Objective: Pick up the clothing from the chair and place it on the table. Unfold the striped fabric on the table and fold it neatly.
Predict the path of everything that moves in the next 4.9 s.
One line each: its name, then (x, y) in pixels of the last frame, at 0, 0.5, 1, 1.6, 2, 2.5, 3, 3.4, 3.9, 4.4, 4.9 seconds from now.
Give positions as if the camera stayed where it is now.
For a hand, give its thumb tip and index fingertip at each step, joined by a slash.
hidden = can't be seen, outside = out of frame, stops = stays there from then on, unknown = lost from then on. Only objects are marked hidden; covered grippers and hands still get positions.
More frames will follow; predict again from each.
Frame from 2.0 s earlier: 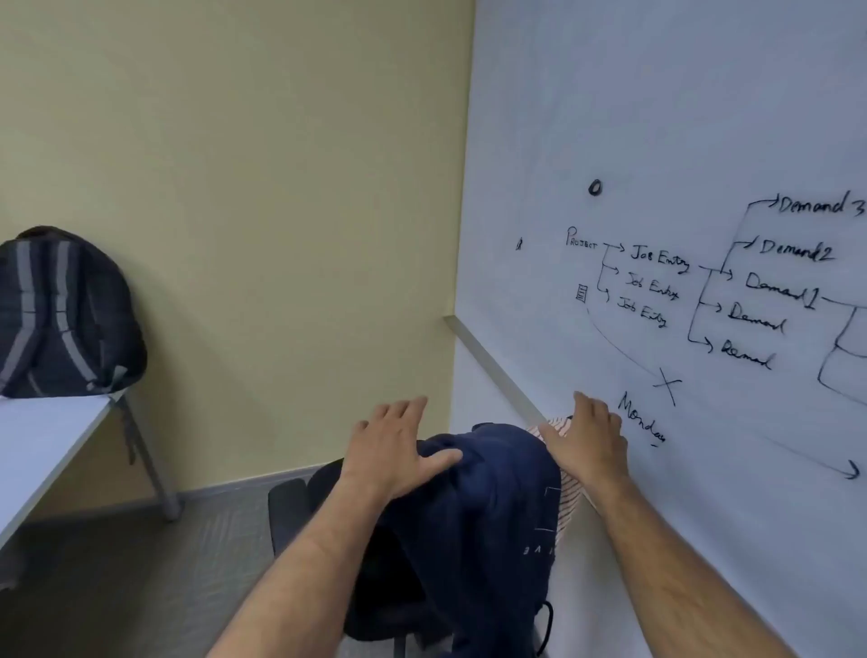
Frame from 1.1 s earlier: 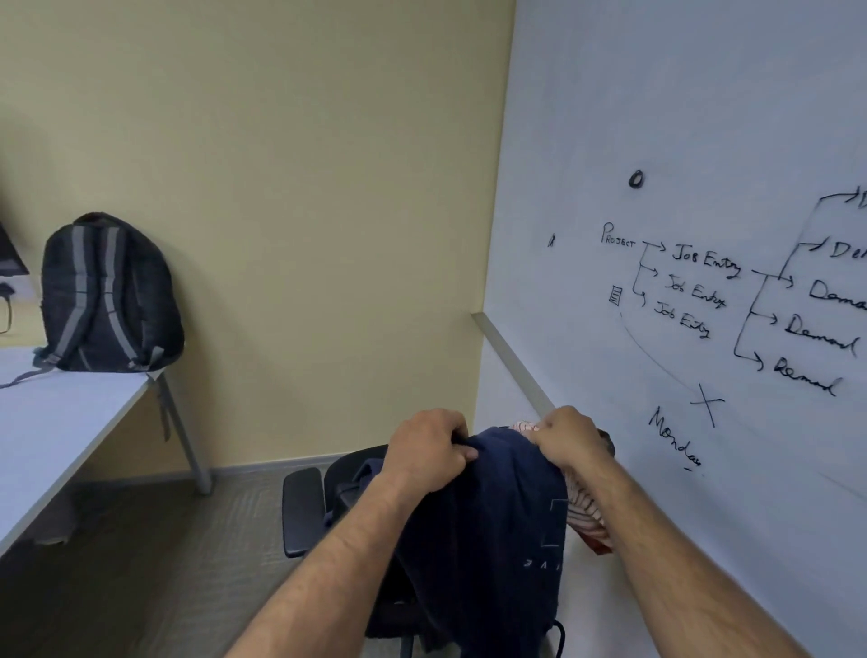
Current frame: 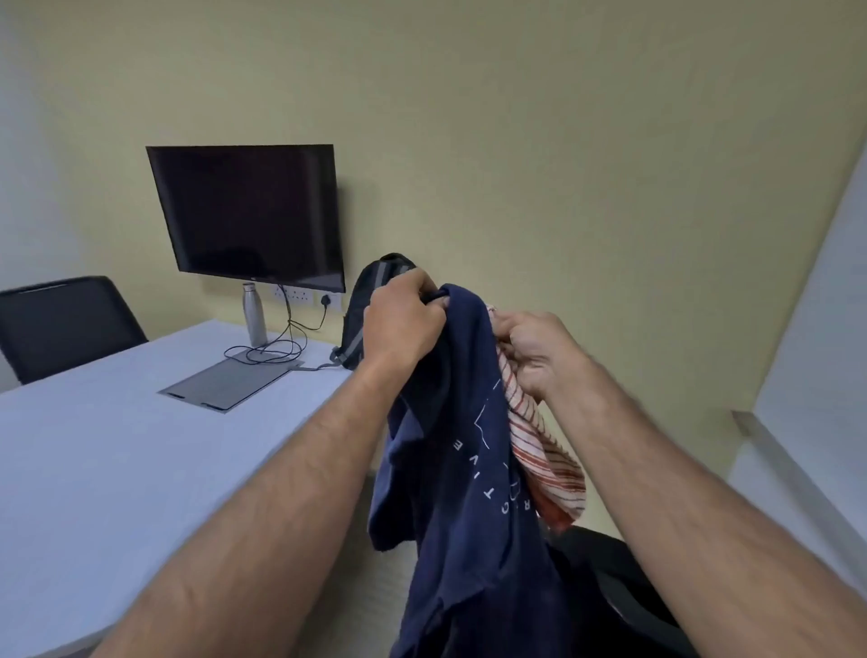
dark blue hoodie: (467, 482) (270, 371) (209, 297) (138, 273) (85, 251) (88, 275) (97, 337) (105, 319) (111, 319) (148, 330) (148, 330)
red and cream striped cloth: (542, 448) (345, 345) (262, 287) (189, 285) (135, 258) (134, 300) (143, 362) (146, 366) (155, 376) (159, 367) (168, 333)
left hand: (441, 293)/(437, 297) (268, 255)/(266, 262) (192, 224)/(188, 208) (122, 240)/(115, 220) (78, 221)/(69, 200) (94, 288)/(84, 273) (119, 387)/(114, 378) (121, 352)/(113, 349) (132, 348)/(121, 343) (150, 349)/(148, 339) (167, 314)/(169, 309)
right hand: (479, 337)/(474, 330) (289, 266)/(291, 267) (203, 233)/(204, 217) (133, 239)/(133, 223) (93, 217)/(92, 200) (112, 292)/(106, 273) (145, 385)/(138, 386) (164, 363)/(164, 357) (159, 354)/(149, 347) (174, 345)/(165, 341) (175, 304)/(169, 297)

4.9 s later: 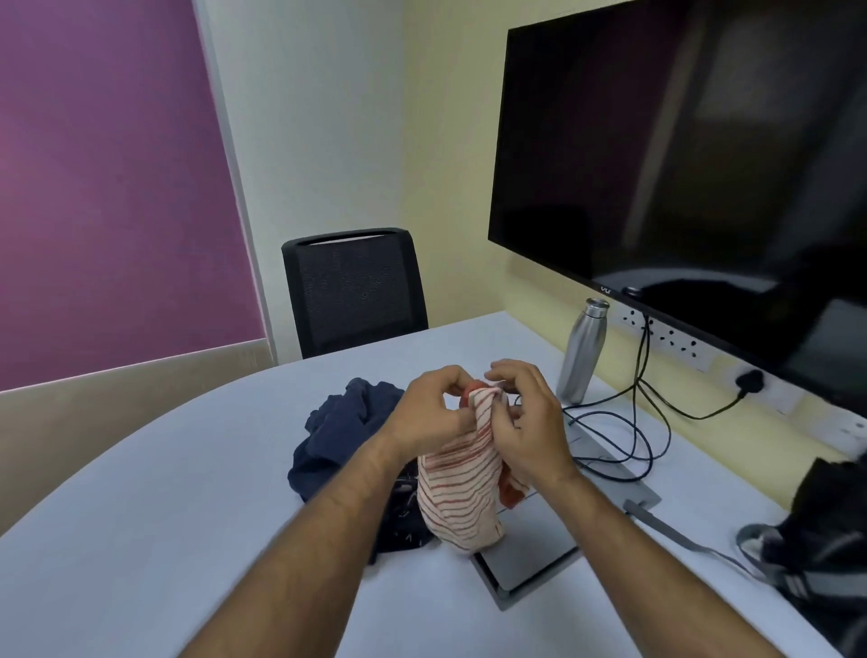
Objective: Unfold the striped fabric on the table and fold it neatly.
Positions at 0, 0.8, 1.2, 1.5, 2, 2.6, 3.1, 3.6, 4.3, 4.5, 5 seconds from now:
red and cream striped cloth: (463, 475) (536, 567) (605, 549) (661, 474) (609, 637) outside outside outside outside outside outside
left hand: (473, 414)/(479, 401) (405, 472)/(413, 471) (401, 408)/(404, 407) (443, 341)/(440, 347) (434, 633)/(440, 639) outside outside outside (447, 573)/(437, 571) (440, 580)/(453, 557) (457, 595)/(460, 567)
right hand: (496, 399)/(489, 375) (658, 497)/(631, 493) (803, 415)/(791, 419) outside outside outside outside outside outside/(664, 609) outside/(665, 608) outside/(670, 610)

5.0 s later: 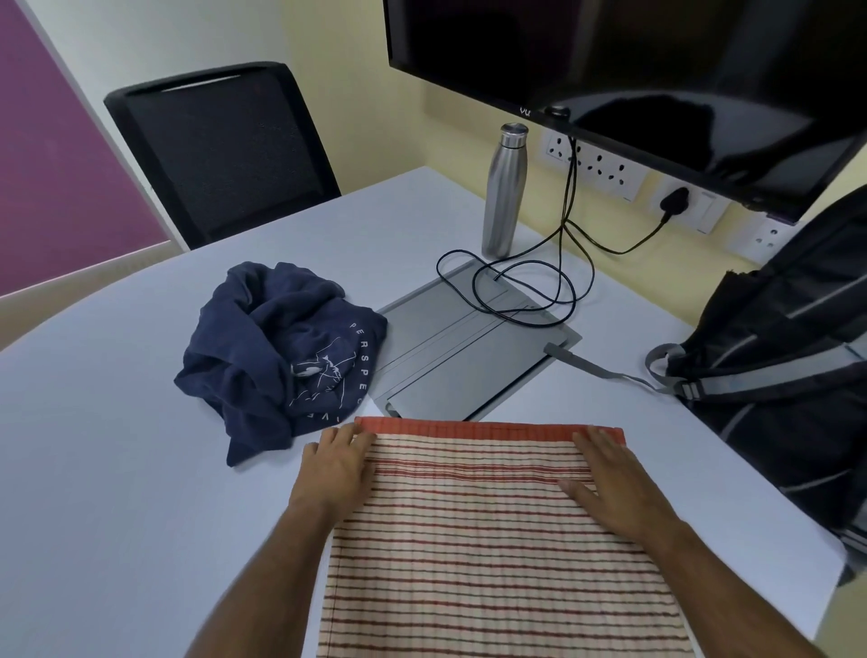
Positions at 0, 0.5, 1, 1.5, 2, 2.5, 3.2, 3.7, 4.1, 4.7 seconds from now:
red and cream striped cloth: (490, 543) (496, 579) (494, 605) (495, 611) (502, 612) (510, 574) (503, 500) (495, 498) stops
left hand: (373, 459)/(376, 433) (386, 556)/(388, 531) outside outside outside (341, 559)/(329, 564) (353, 410)/(356, 415) (350, 420)/(357, 408) (437, 513)/(410, 456) (452, 518)/(424, 473)
right hand: (561, 479)/(578, 432) (592, 572)/(591, 524) outside outside outside (709, 597)/(711, 596) (645, 427)/(636, 412) (617, 430)/(612, 407) (542, 503)/(555, 458) (603, 476)/(614, 449)

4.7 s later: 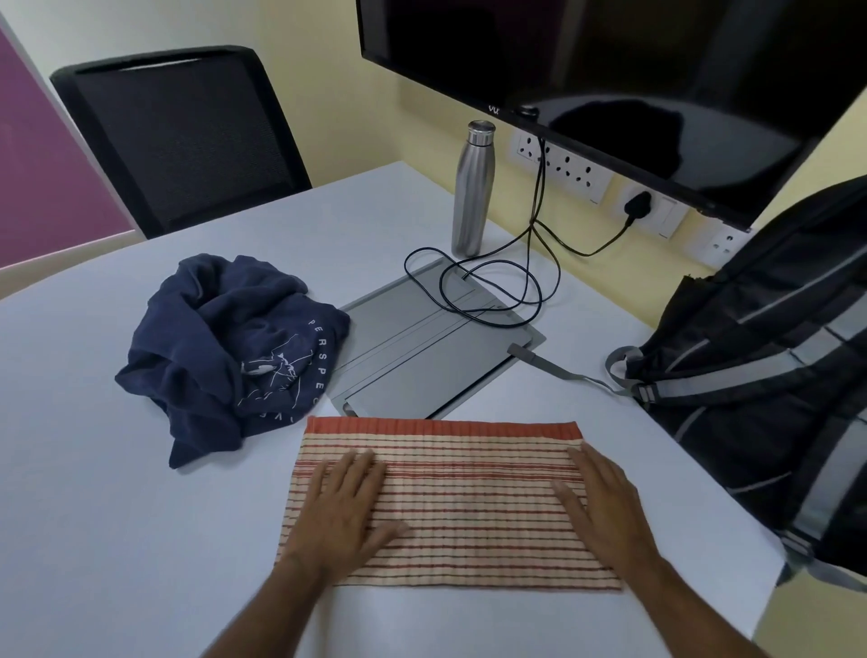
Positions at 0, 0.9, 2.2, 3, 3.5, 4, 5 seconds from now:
red and cream striped cloth: (450, 502) (443, 503) (449, 514) (534, 490) (538, 492) (540, 502) (527, 502)
left hand: (402, 522)/(379, 475) (322, 480)/(299, 461) (371, 560)/(363, 543) (608, 543)/(600, 519) (609, 559)/(584, 524) (518, 589)/(502, 535) (447, 583)/(474, 530)
right hand: (556, 479)/(570, 450) (390, 421)/(392, 397) (381, 417)/(373, 418) (594, 409)/(587, 412) (591, 433)/(581, 426) (596, 543)/(604, 523) (589, 611)/(582, 584)

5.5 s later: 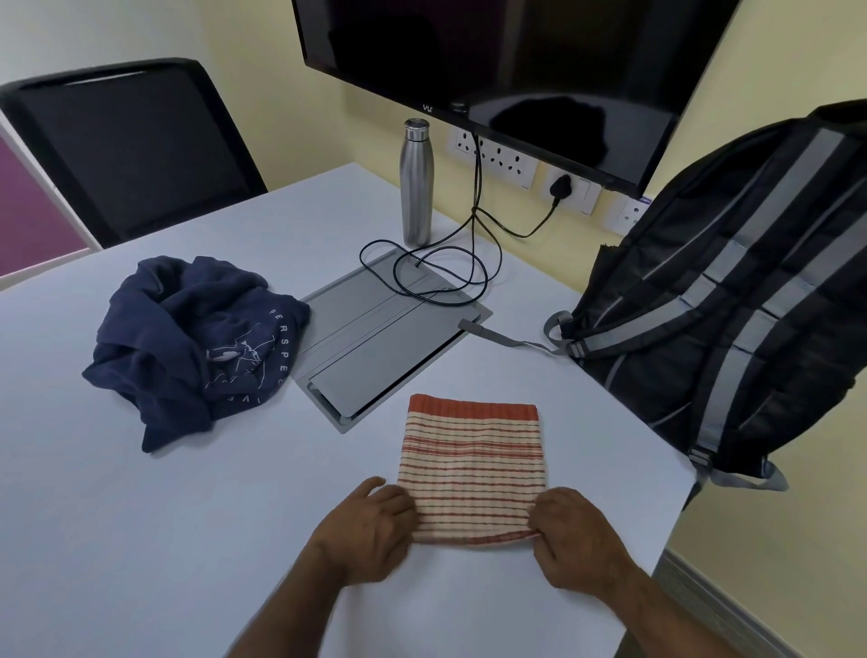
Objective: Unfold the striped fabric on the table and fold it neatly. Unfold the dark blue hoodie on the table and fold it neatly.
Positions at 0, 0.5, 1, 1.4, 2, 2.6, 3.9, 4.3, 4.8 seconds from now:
red and cream striped cloth: (473, 468) (480, 480) (486, 466) (478, 476) (490, 473) (595, 465) (647, 455) (609, 428) (609, 428)
left hand: (411, 547)/(418, 528) (415, 499)/(421, 506) (424, 422)/(420, 431) (417, 447)/(421, 430) (487, 521)/(455, 469) (589, 470)/(584, 423) (344, 420)/(335, 400) (143, 392)/(134, 363) (151, 353)/(164, 326)
right hand: (535, 542)/(527, 533) (553, 507)/(550, 518) (548, 440)/(544, 443) (535, 449)/(537, 435) (490, 504)/(509, 464) (574, 482)/(615, 459) (544, 464)/(579, 402) (297, 406)/(320, 362) (160, 371)/(175, 349)

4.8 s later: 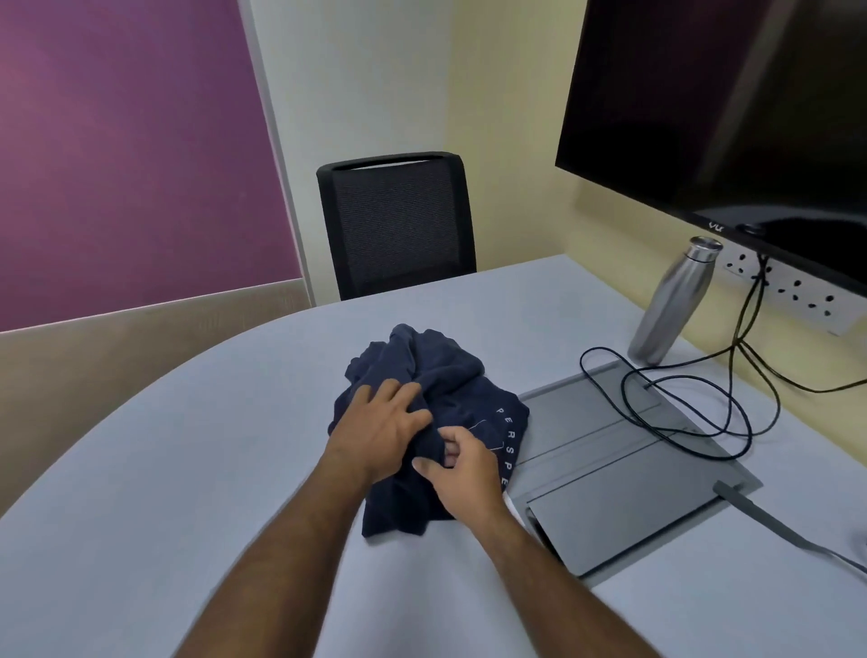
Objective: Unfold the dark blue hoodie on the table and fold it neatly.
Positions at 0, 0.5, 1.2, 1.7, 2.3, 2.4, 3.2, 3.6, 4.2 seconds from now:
dark blue hoodie: (427, 414) (420, 430) (398, 516) (410, 511) (402, 473) (408, 485) (447, 583) (447, 592) (468, 611)
left hand: (407, 439)/(425, 414) (353, 562)/(368, 572) (351, 497)/(319, 514) (340, 452)/(328, 458) (268, 402)/(256, 411) (297, 457)/(286, 465) outside outside (411, 650)/(400, 639)
right hand: (416, 467)/(432, 444) (433, 547)/(429, 544) (434, 470)/(447, 450) (441, 435)/(454, 443) (489, 401)/(496, 390) (517, 446)/(527, 433) outside outside outside

